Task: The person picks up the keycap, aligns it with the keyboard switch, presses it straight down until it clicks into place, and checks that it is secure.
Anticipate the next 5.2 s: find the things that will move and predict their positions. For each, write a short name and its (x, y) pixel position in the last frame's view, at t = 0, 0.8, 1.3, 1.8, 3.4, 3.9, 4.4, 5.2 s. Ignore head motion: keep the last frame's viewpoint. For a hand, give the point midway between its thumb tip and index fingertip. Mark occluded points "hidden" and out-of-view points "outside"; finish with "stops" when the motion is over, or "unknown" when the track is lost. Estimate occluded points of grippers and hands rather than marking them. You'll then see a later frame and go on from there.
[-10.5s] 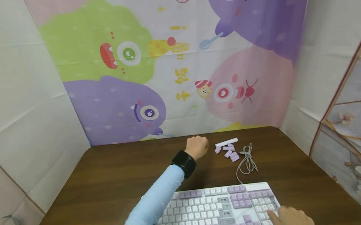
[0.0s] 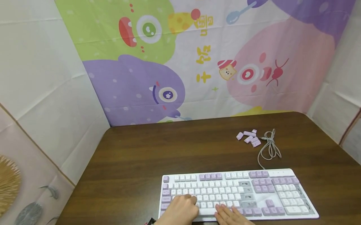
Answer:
left hand: (190, 208) (190, 206) (190, 209) (190, 204) (200, 214) (201, 214) (179, 196) unknown
right hand: (214, 217) (215, 217) (209, 211) (212, 215) (209, 214) (209, 212) (211, 217) (230, 185)

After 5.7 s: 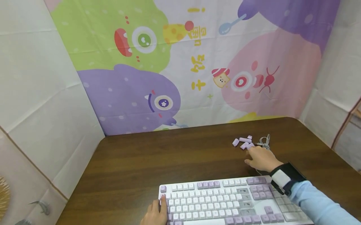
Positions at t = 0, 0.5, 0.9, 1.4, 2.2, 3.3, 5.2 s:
long purple shift keycap: (245, 140) (245, 140) (244, 140) (241, 140) (232, 148) (233, 152) (246, 195)
purple keycap: (236, 142) (236, 142) (236, 142) (234, 144) (228, 151) (226, 154) (226, 154)
purple keycap: (245, 146) (245, 146) (245, 146) (241, 148) (234, 157) (238, 160) (238, 160)
right hand: (240, 158) (248, 146) (243, 144) (239, 147) (232, 148) (233, 151) (244, 192)

